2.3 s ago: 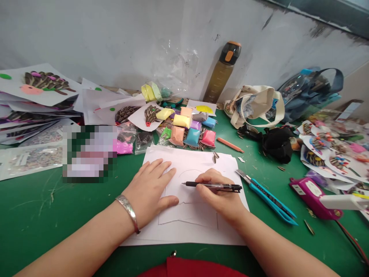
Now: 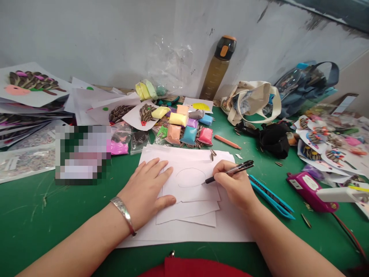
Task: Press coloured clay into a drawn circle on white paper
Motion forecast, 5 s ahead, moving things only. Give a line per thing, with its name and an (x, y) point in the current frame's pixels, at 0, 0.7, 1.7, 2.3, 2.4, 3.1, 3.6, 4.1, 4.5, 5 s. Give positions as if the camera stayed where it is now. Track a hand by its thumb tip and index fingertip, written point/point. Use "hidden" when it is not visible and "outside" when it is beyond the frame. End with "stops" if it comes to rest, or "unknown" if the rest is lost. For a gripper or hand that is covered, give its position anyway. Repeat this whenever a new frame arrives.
black pen: (228, 172) (231, 166) (210, 185) (202, 192) (202, 192) (198, 195) (197, 200) (206, 194) (224, 174) (223, 177)
right hand: (218, 176)/(217, 179) (221, 168)/(220, 171) (194, 183)/(189, 182) (188, 186)/(185, 186) (188, 185)/(185, 186) (185, 190)/(182, 188) (183, 194)/(179, 194) (192, 189)/(190, 194) (208, 170)/(205, 172) (207, 175)/(205, 180)

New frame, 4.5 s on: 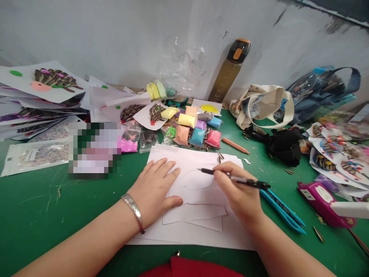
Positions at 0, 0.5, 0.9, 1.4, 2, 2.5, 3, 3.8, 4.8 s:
black pen: (234, 178) (232, 181) (224, 181) (223, 183) (234, 174) (232, 176) (228, 180) (224, 183) (222, 181)
right hand: (217, 173)/(214, 174) (216, 178)/(214, 183) (212, 179)/(210, 184) (211, 182)/(210, 188) (223, 174)/(223, 180) (221, 177)/(220, 182) (216, 180)/(215, 185) (212, 183)/(210, 188) (210, 179)/(207, 183)

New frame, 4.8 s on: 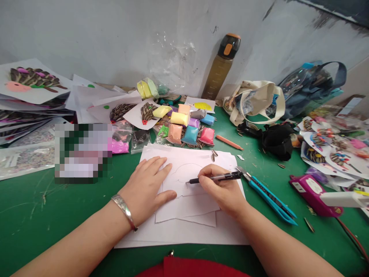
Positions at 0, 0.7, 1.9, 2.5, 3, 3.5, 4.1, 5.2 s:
black pen: (214, 178) (215, 180) (227, 175) (227, 177) (226, 176) (226, 175) (235, 168) (224, 175)
left hand: (174, 191)/(173, 167) (174, 192)/(172, 167) (174, 191)/(172, 166) (174, 191)/(172, 166) (174, 191)/(171, 167) (173, 191)/(172, 167) (172, 189)/(172, 167) (165, 184)/(172, 169)
right hand: (203, 178)/(200, 182) (203, 181)/(202, 187) (216, 175)/(215, 180) (216, 177)/(214, 183) (215, 176)/(214, 181) (215, 175)/(214, 182) (230, 163)/(222, 150) (228, 157)/(215, 155)

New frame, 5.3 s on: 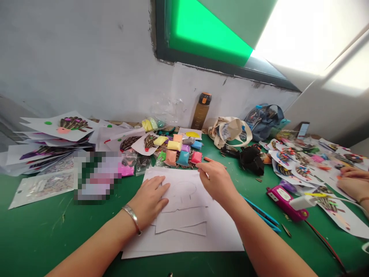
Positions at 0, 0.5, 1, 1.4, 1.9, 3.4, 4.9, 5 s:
black pen: (208, 178) (213, 171) stops
left hand: (165, 198)/(170, 187) (162, 185)/(165, 179) (173, 179)/(173, 180) (169, 178)/(171, 178) (168, 181)/(171, 182) stops
right hand: (204, 171)/(197, 173) (196, 179)/(198, 187) (196, 178)/(196, 186) (196, 174)/(193, 179) (195, 154)/(191, 156) (183, 164)/(184, 162) (185, 153)/(184, 147) (188, 151)/(186, 146)

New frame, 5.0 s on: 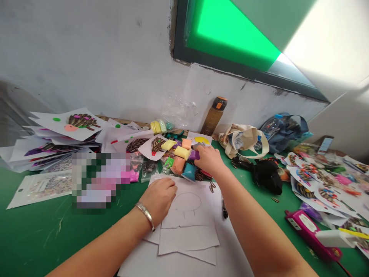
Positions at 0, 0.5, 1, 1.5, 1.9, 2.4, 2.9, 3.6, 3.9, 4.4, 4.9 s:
full light purple clay packet: (195, 155) (197, 177) (186, 190) (171, 181) (171, 181) (173, 183) (174, 179) (177, 180) (178, 185) hidden hidden
nearly empty dark purple clay bag: hidden hidden hidden (178, 146) (185, 150) (196, 156) (201, 180) (198, 184) (200, 182) (187, 187) (185, 188)
left hand: (174, 192)/(177, 194) (181, 188)/(181, 171) (187, 187)/(184, 181) (177, 177)/(173, 172) (174, 178)/(171, 173) (178, 179)/(174, 174) (177, 185)/(176, 171) (177, 179)/(174, 167) (174, 178)/(171, 170) (183, 182)/(179, 190) (180, 182)/(175, 170)
right hand: (198, 160)/(196, 153) (199, 171)/(192, 174) (195, 192)/(194, 200) (187, 150)/(182, 152) (177, 147)/(175, 146) (197, 152)/(192, 152) (202, 171)/(202, 177) (198, 173)/(199, 182) (203, 170)/(202, 179) (199, 174)/(194, 181) (192, 188)/(198, 197)

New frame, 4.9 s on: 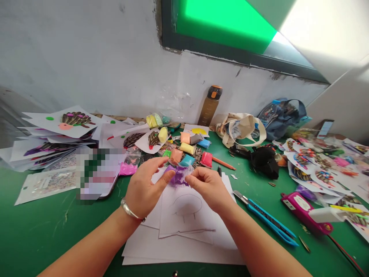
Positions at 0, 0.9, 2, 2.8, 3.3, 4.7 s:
left hand: (173, 171)/(169, 160) (183, 188)/(180, 191) (178, 174)/(180, 179) (179, 175)/(177, 178) (179, 175)/(180, 178) (178, 175)/(177, 182)
right hand: (186, 177)/(193, 185) (188, 178)/(190, 189) (185, 178)/(177, 178) (191, 173)/(186, 178) (188, 176)/(183, 183) (189, 174)/(181, 177)

